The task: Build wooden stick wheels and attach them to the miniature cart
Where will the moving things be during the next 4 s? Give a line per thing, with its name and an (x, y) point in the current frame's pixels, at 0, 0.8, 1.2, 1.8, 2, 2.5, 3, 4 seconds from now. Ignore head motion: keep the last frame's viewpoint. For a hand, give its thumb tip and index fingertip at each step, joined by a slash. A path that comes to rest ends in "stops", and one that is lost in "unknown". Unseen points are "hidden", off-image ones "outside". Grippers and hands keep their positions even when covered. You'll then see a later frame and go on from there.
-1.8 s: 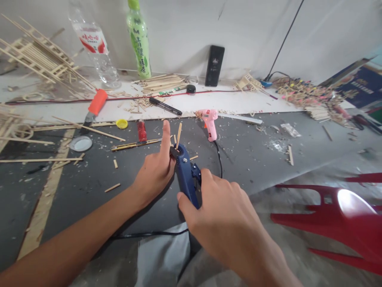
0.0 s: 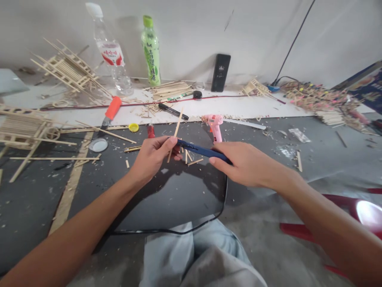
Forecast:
blue cutting pliers: (201, 151) (196, 157) (224, 129) (204, 106) (204, 106) (191, 113) (185, 119) (179, 126)
thin wooden stick: (177, 131) (177, 133) (185, 133) (188, 141) (188, 142) hidden hidden hidden
short wooden stick piece: hidden hidden hidden hidden (162, 142) (162, 135) (179, 141) (177, 145)
left hand: (178, 137)/(181, 148) (180, 142)/(176, 151) (184, 143)/(182, 156) (181, 148)/(185, 146) (168, 146)/(169, 132) (169, 137)/(160, 131) (181, 145)/(178, 142) (183, 156)/(184, 155)
right hand: (210, 159)/(215, 161) (210, 163)/(213, 166) (205, 150)/(211, 160) (188, 133)/(190, 136) (188, 133)/(190, 137) (184, 138)/(186, 142) (184, 141)/(186, 145) (185, 148)/(188, 149)

